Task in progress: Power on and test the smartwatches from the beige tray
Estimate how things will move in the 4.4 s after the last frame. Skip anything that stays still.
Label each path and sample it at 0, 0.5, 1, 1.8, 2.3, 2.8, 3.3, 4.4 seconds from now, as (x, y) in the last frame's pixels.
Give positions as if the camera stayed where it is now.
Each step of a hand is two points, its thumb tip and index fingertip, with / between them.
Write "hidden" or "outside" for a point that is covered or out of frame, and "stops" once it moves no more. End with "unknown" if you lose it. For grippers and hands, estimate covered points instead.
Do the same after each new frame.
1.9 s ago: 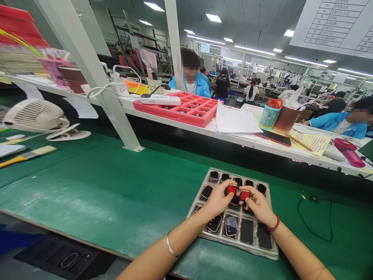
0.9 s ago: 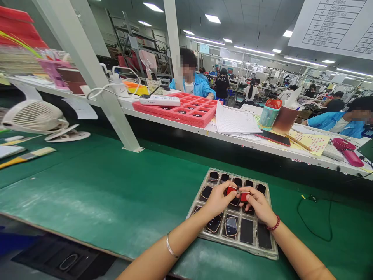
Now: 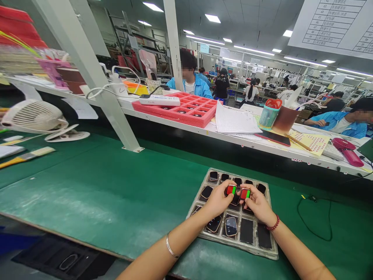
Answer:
rose-gold smartwatch: (231, 190) (232, 190) (232, 192) (234, 191) (234, 189) (235, 191) (232, 191) (228, 180)
rose-gold smartwatch: (245, 194) (246, 195) (248, 198) (249, 194) (248, 193) (247, 195) (246, 194) (255, 183)
left hand: (230, 195)/(237, 186) (233, 193)/(238, 186) (236, 190)/(239, 189) (236, 193)/(240, 186) (234, 194)/(240, 184) (232, 197)/(239, 183) (233, 194)/(238, 184) (223, 173)/(235, 181)
right hand: (243, 199)/(241, 188) (244, 198)/(241, 190) (246, 194)/(242, 195) (245, 197)/(243, 191) (244, 200)/(243, 190) (244, 202)/(242, 189) (245, 199)/(242, 187) (259, 180)/(246, 185)

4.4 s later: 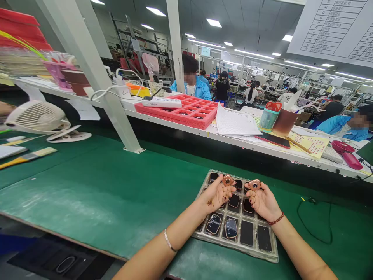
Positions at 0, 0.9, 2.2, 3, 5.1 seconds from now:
rose-gold smartwatch: (228, 181) (235, 191) (234, 193) (235, 194) (233, 198)
rose-gold smartwatch: (255, 185) (248, 196) (248, 197) (248, 198) (254, 217)
left hand: (223, 174)/(235, 183) (236, 198)/(240, 185) (237, 197)/(241, 189) (234, 198)/(241, 187) (237, 206)/(239, 193)
right hand: (259, 182)/(246, 186) (243, 201)/(243, 191) (245, 199)/(243, 192) (244, 201)/(243, 193) (263, 217)/(246, 201)

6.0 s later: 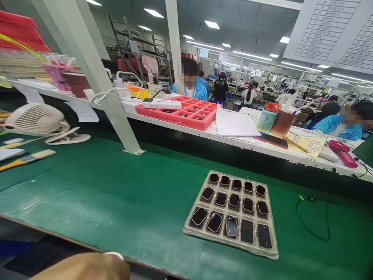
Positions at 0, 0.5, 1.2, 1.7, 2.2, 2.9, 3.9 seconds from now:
rose-gold smartwatch: (233, 196) (232, 195) (228, 191) (231, 190) (232, 192) (230, 191) (246, 217)
rose-gold smartwatch: (250, 198) (249, 192) (244, 195) (243, 192) (241, 194) (242, 191) (269, 214)

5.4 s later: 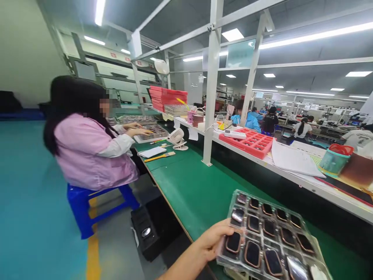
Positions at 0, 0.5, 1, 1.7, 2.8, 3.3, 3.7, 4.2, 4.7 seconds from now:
rose-gold smartwatch: (297, 269) (202, 183) (204, 178) stops
rose-gold smartwatch: (319, 275) (210, 178) (211, 173) stops
clear plastic tray of smartwatches: (270, 233) (185, 183) (188, 179) (202, 175) stops
beige tray of smartwatches: (286, 261) (286, 261) (277, 258) (275, 271) stops
rose-gold smartwatch: hidden (251, 215) (251, 215) (249, 221) (263, 219) (264, 221) (264, 222) (262, 225) (262, 225)
rose-gold smartwatch: hidden (263, 222) (263, 222) (262, 231) (280, 227) (278, 230) (277, 231) (275, 231) (277, 234)
left hand: (235, 237)/(243, 225) (170, 195)/(173, 192) (185, 187)/(183, 189) (250, 225)/(251, 222) (265, 218)/(269, 213) (264, 218)/(270, 217) (265, 219)/(269, 217) (264, 228)/(268, 222) (267, 228)/(269, 223)

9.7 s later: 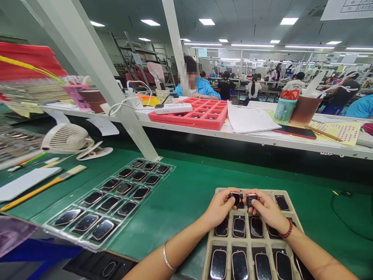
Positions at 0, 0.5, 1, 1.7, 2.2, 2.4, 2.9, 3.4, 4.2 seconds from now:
left hand: (238, 198)/(242, 193) (238, 199)/(243, 193) (238, 203)/(241, 192) (236, 203)/(240, 192) (236, 201)/(240, 192) (236, 206)/(239, 187) (234, 204)/(240, 191) (237, 195)/(239, 183) (239, 202)/(241, 190)
right hand: (250, 200)/(245, 195) (250, 199)/(245, 194) (250, 201)/(245, 191) (248, 207)/(243, 194) (249, 205)/(243, 194) (250, 202)/(245, 190) (251, 207)/(243, 192) (253, 196)/(247, 183) (249, 209)/(242, 195)

